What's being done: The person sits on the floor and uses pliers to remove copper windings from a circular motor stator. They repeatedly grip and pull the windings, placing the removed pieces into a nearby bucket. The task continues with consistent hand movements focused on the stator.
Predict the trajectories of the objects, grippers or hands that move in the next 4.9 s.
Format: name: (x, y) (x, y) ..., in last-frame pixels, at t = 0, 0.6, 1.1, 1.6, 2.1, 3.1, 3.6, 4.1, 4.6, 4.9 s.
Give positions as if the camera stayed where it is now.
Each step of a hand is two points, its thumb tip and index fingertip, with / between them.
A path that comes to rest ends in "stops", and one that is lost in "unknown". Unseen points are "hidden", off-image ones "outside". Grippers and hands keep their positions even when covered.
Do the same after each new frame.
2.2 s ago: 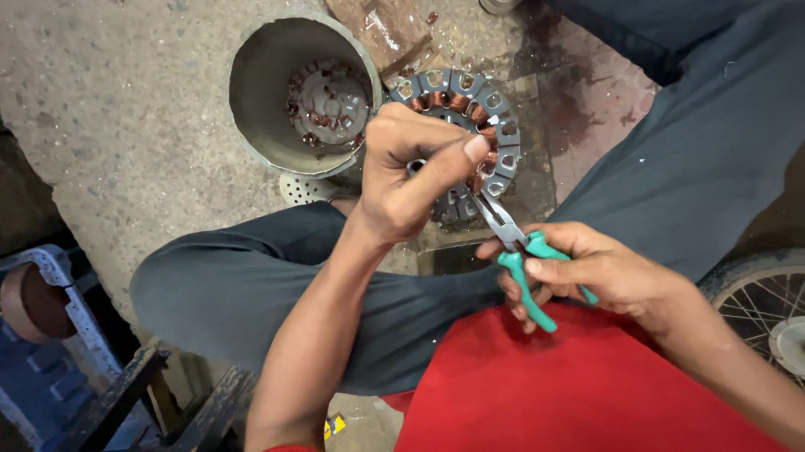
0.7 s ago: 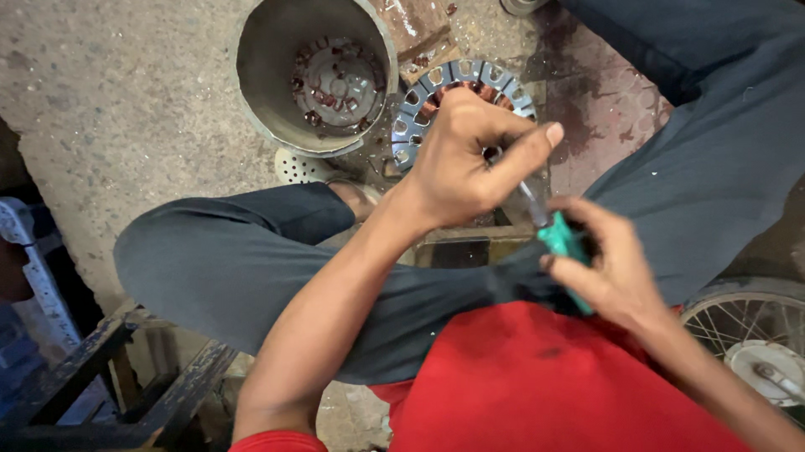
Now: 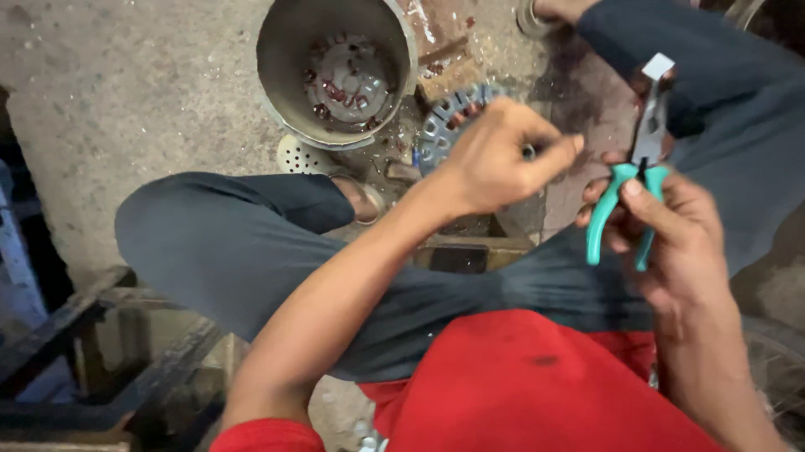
circular motor stator: (472, 138) (471, 174) (458, 160) (445, 156) (472, 177) (452, 131) (440, 132) (440, 127) (457, 130) (449, 143)
teal-handled pliers: (642, 166) (584, 98) (605, 131) (617, 119) (449, 32) (551, 201) (539, 194) (532, 208) (534, 209) (540, 183)
copper winding piece: (650, 79) (536, 59) (565, 72) (585, 47) (339, 37) hidden hidden hidden hidden hidden
left hand: (570, 153)/(556, 168) (560, 197)/(544, 190) (535, 95)/(529, 72) (554, 126)/(532, 106) (567, 183)/(552, 174) (515, 66)/(487, 119) (507, 62)/(490, 107) (528, 80)/(502, 122) (519, 61)/(497, 113) (494, 54)/(485, 97)
right hand: (629, 178)/(609, 159) (593, 121)/(588, 77) (590, 149)/(602, 128) (595, 136)/(593, 115) (488, 42)/outside (557, 228)/(549, 209) (559, 224)/(546, 180) (532, 233)/(526, 192) (544, 247)/(542, 205) (557, 211)/(544, 151)

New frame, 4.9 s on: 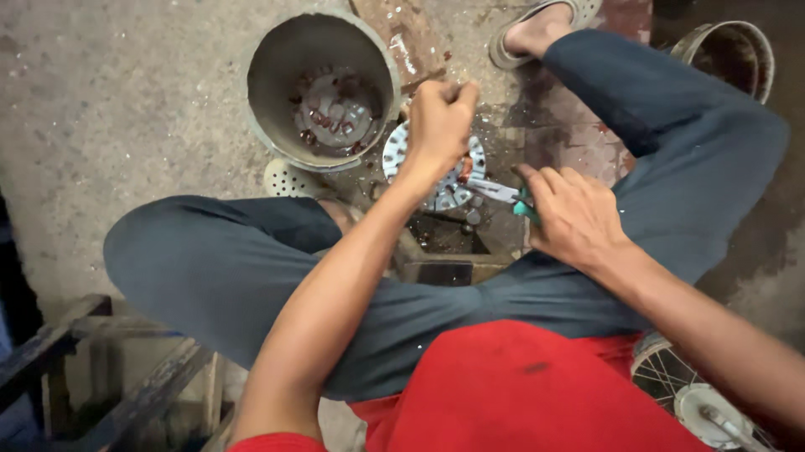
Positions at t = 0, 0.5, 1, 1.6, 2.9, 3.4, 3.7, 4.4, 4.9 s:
circular motor stator: (434, 163) (442, 137) (464, 200) (463, 178) (430, 147) (437, 143) (439, 159) (434, 180) (442, 174)
teal-handled pliers: (518, 198) (563, 192) (519, 100) (581, 139) (504, 204) (494, 213) (502, 198) (593, 117) (525, 96)
copper winding piece: (464, 172) (553, 123) (474, 15) hidden hidden hidden hidden hidden hidden
copper winding piece: hidden hidden hidden hidden hidden hidden (457, 179) (595, 55) hidden
left hand: (472, 84)/(465, 122) (495, 89)/(476, 128) (538, 222)/(529, 223) (519, 160)/(518, 162) (494, 105)/(476, 132) (500, 113)/(473, 134) (462, 70)/(455, 103) (502, 146)/(488, 163) (524, 173)/(506, 181)
right hand: (535, 224)/(521, 169) (565, 241)/(523, 206) (530, 135)/(512, 72) (577, 165)/(562, 149) (514, 222)/(510, 197) (484, 252)/(479, 230) (517, 216)/(518, 187) (563, 145)/(556, 102) (537, 122)/(524, 71)

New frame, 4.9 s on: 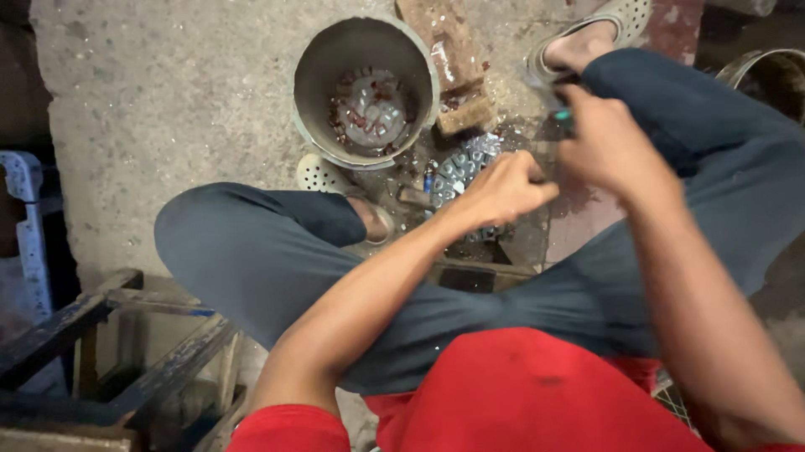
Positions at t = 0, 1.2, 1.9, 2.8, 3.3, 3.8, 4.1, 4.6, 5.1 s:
circular motor stator: (469, 183) (472, 164) (441, 152) (447, 168) (473, 175) (466, 159) (466, 157) (461, 152) (454, 148)
teal-handled pliers: (561, 113) (520, 231) (551, 240) (612, 127) (527, 85) (566, 219) (545, 218) (545, 213) (530, 214)
copper winding piece: hidden (490, 192) (546, 164) (624, 29) hidden hidden hidden hidden hidden
left hand: (552, 189)/(533, 195) (525, 131)/(505, 156) (507, 95)/(491, 130) (528, 159)/(518, 163) (549, 187)/(526, 185) (525, 127)/(504, 157) (529, 121)/(499, 152) (536, 130)/(507, 158) (537, 126)/(513, 150)
right hand: (570, 140)/(562, 88) (513, 242)/(502, 240) (525, 286)/(527, 217) (583, 170)/(578, 107) (566, 120)/(532, 64) (581, 244)/(561, 230) (558, 246)/(542, 208) (561, 238)/(555, 217) (545, 238)/(538, 203)

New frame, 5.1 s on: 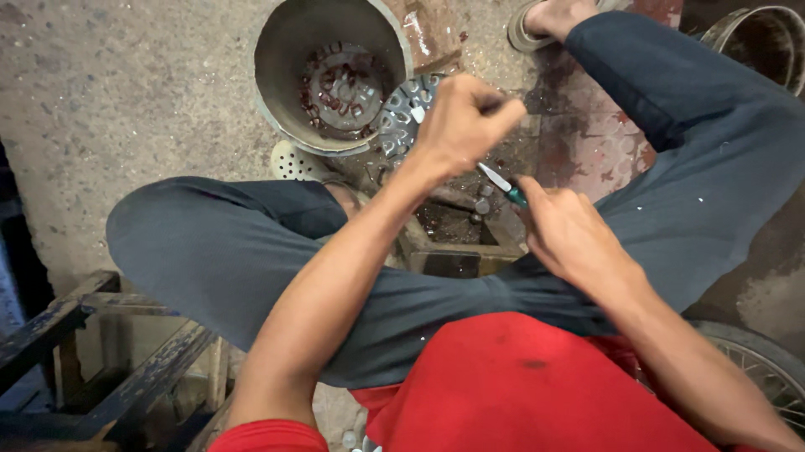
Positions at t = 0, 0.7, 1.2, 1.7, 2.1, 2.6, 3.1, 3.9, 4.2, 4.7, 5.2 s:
circular motor stator: (430, 126) (435, 127) (437, 132) (429, 132) (446, 123) (444, 129) (440, 131) (433, 104) (406, 94) (411, 78) (412, 105)
teal-handled pliers: (513, 193) (507, 203) (506, 205) (496, 199) (498, 207) (505, 214) (513, 201) (513, 165) (486, 101) (488, 127) (481, 132)
left hand: (517, 99)/(493, 125) (530, 123)/(509, 133) (521, 105)/(492, 132) (496, 74)/(478, 117) (534, 112)/(512, 128) (527, 117)/(490, 133) (515, 66)/(491, 122) (513, 66)/(485, 109) outside/(431, 25) (484, 27)/(462, 78) outside/(448, 55)
right hand: (530, 219)/(522, 181) (522, 225)/(506, 184) (524, 230)/(515, 195) (506, 214)/(502, 188) (498, 229)/(488, 204) (499, 231)/(500, 209) (501, 216)/(506, 193) (493, 178)/(499, 173) (502, 105)/(496, 90) (474, 149)/(483, 139) (476, 154)/(484, 127)

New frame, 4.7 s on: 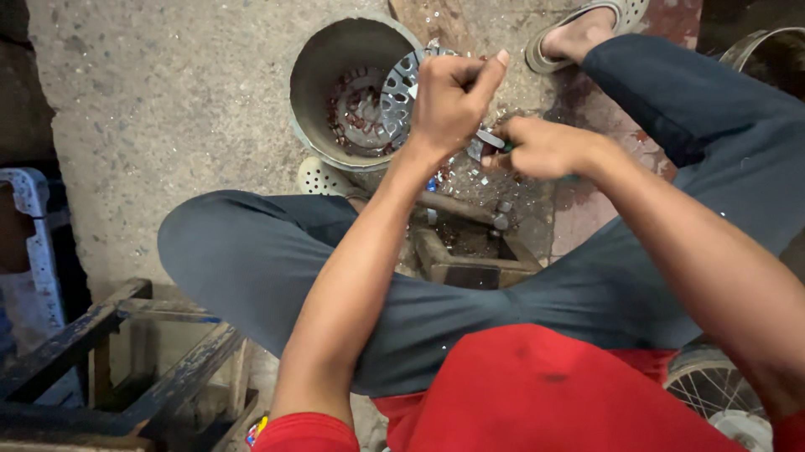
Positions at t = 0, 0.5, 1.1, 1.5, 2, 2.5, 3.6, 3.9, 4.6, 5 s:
circular motor stator: (430, 100) (431, 125) (433, 106) (365, 78) (353, 82) (367, 98) (417, 116) (419, 119) (424, 116) (426, 125)
teal-handled pliers: (503, 144) (496, 149) (533, 166) (432, 129) (453, 140) (473, 156) (509, 182) stops
left hand: (499, 53)/(478, 100) (470, 20)/(465, 78) (455, 24)/(442, 94) (298, 2)/(310, 71) (333, 9)/(339, 71) (407, 25)/(395, 84) (490, 72)/(460, 109) (497, 88)/(472, 119) (508, 102)/(487, 117) (502, 109)/(480, 124)
right hand: (490, 165)/(498, 156) (492, 170)/(499, 145) (520, 198)/(509, 166) (448, 151)/(437, 123) (467, 168)/(450, 150) (480, 181)/(472, 156) (533, 209)/(511, 164) (545, 220)/(519, 160) (543, 219)/(520, 160) (537, 213)/(514, 162)

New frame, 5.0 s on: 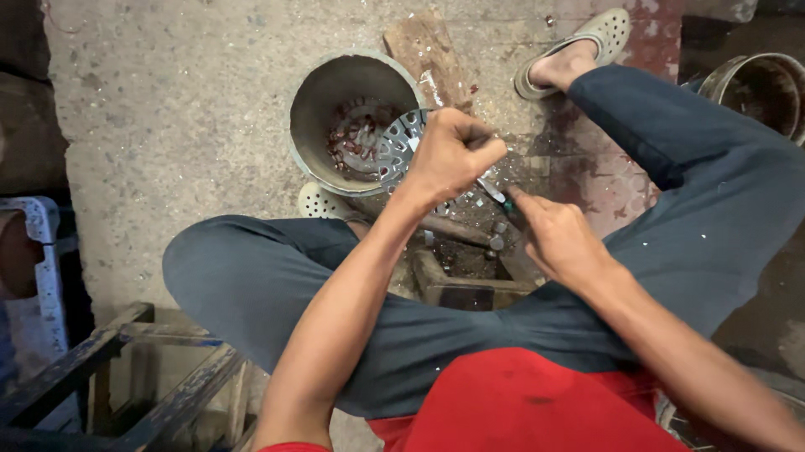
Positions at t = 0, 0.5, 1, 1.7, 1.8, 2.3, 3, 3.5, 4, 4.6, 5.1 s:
circular motor stator: (421, 158) (439, 159) (448, 175) (440, 164) (444, 161) (465, 162) (463, 203) (475, 203) (467, 182) (465, 164) (466, 166)
teal-handled pliers: (506, 203) (510, 218) (522, 233) (533, 187) (532, 194) (538, 229) (596, 121) (529, 103) (525, 170) (532, 166) (542, 239)
left hand: (493, 141)/(473, 155) (511, 168)/(481, 173) (513, 159)/(485, 170) (504, 114)/(486, 145) (513, 129)/(497, 151) (520, 146)/(498, 169) (538, 192)/(512, 188) (548, 194)/(527, 197) (514, 141)/(494, 164) (504, 100)/(498, 149) (522, 121)/(502, 151)
right hand: (534, 237)/(509, 189) (510, 250)/(495, 206) (517, 267)/(498, 240) (544, 211)/(536, 155) (540, 216)/(532, 179) (536, 248)/(522, 259) (589, 177)/(560, 124) (546, 128)/(534, 104) (494, 197)/(495, 183) (526, 168)/(505, 177) (544, 266)/(529, 250)

